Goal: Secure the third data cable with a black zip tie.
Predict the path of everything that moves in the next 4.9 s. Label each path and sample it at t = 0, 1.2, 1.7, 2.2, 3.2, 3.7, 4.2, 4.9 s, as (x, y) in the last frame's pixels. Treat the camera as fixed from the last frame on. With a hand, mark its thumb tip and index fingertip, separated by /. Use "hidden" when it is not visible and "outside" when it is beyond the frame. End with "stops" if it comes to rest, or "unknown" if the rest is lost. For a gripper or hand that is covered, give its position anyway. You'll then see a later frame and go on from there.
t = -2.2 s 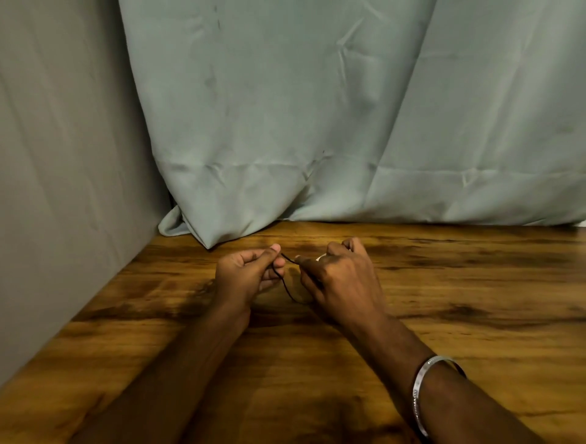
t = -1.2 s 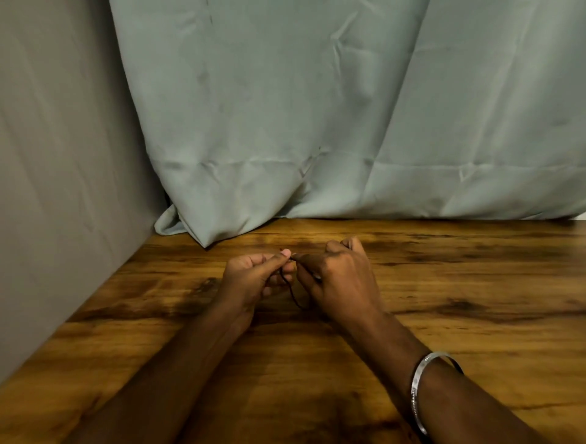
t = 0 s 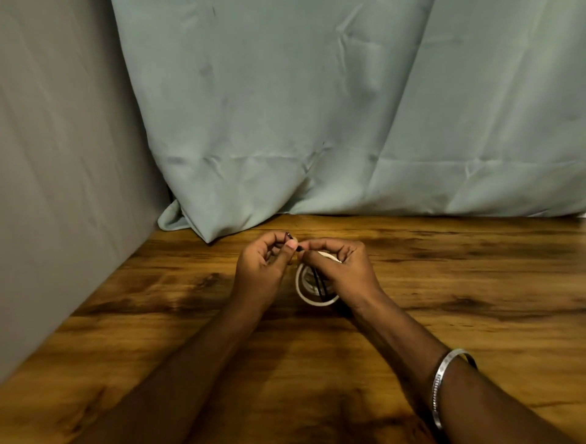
coiled white data cable: (318, 279) (312, 268) (311, 280) (327, 282) (326, 282) (312, 271) (311, 277) (316, 275)
black zip tie: (304, 253) (305, 240) (322, 236) (338, 238) (328, 260) (307, 250) (313, 259) (322, 262)
left hand: (294, 241)/(297, 242) (307, 258)/(301, 245) (315, 269)/(310, 263) (325, 261)/(324, 257) (325, 262)/(332, 249) (304, 250)/(308, 245) (307, 259)/(311, 251) (313, 260)/(315, 248)
right hand: (301, 253)/(298, 247) (319, 234)/(303, 238) (309, 245)/(306, 248) (327, 234)/(333, 251) (313, 259)/(311, 266) (311, 263)/(310, 251) (307, 268)/(308, 247) (322, 245)/(320, 246)

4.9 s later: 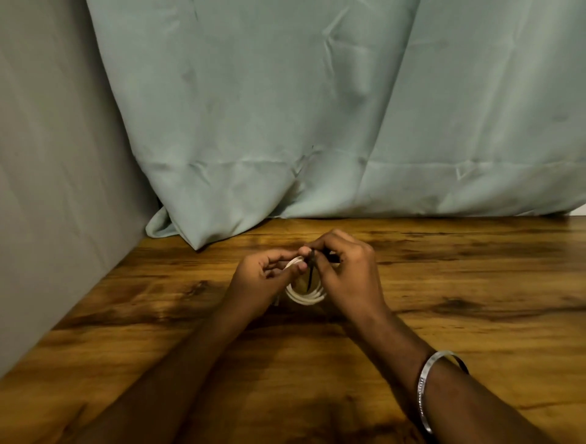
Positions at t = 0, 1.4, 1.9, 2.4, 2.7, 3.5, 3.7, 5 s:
coiled white data cable: (306, 280) (317, 293) (312, 292) (316, 291) (315, 295) (294, 280) (293, 285) (305, 287)
black zip tie: (311, 266) (317, 242) (321, 263) (320, 272) (321, 271) (299, 263) (295, 270) (314, 259)
left hand: (302, 265)/(304, 253) (313, 278)/(321, 259) (311, 275)/(316, 264) (312, 273)/(321, 259) (313, 277)/(323, 264) (291, 262)/(298, 257) (288, 265)/(293, 261) (308, 268)/(305, 275)
right hand: (311, 250)/(309, 251) (305, 246)/(318, 259) (314, 252)/(316, 267) (314, 264)/(305, 269) (311, 258)/(310, 272) (295, 272)/(293, 261) (291, 277)/(293, 253) (313, 244)/(317, 258)

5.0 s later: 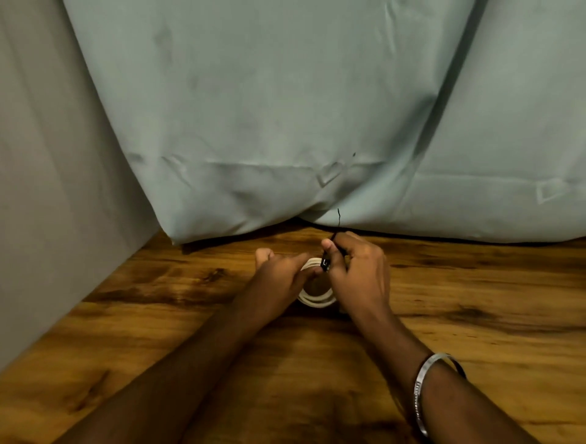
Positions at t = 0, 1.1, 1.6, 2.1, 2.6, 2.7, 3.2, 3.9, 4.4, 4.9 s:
coiled white data cable: (317, 282) (311, 271) (300, 273) (295, 270) (303, 272) (303, 273) (301, 269) (297, 265) (295, 267) (297, 262)
black zip tie: (328, 255) (315, 254) (296, 259) (295, 253) (302, 251) (305, 251) (305, 249) (307, 249) (305, 248) (309, 243)
left hand: (322, 264)/(318, 270) (307, 251)/(314, 242) (296, 257)/(299, 253) (294, 256)/(297, 252) (300, 258)/(299, 252) (301, 260)/(299, 252) (302, 256)/(299, 248) (300, 254)/(300, 245) (303, 252)/(299, 246) (306, 251)/(302, 243)
right hand: (328, 240)/(331, 254) (312, 246)/(305, 256) (306, 261)/(299, 252) (293, 271)/(291, 259) (306, 254)/(306, 252) (311, 249)/(310, 249) (316, 249)/(318, 242) (315, 254)/(314, 253) (311, 251)/(310, 250) (317, 249)/(315, 243)

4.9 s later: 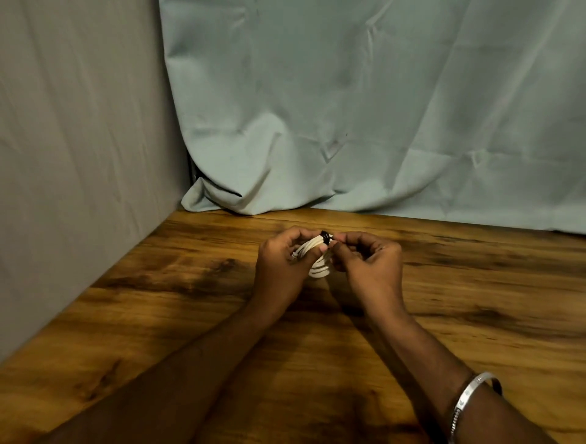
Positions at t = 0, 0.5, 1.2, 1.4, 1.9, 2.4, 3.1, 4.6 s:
coiled white data cable: (313, 256) (321, 257) (314, 263) (316, 260) (318, 266) (316, 265) (327, 269) (323, 247)
left hand: (324, 245)/(319, 237) (325, 246)/(322, 233) (321, 252)/(316, 237) (321, 249)/(316, 235) (325, 252)/(323, 240) (326, 253)/(324, 242) (335, 254)/(343, 235) (304, 248)/(302, 242)
right hand: (334, 244)/(333, 237) (343, 236)/(343, 227) (333, 244)/(328, 240) (335, 246)/(332, 244) (334, 243)/(330, 249) (327, 244)/(328, 248) (334, 247)/(339, 264) (342, 250)/(342, 239)

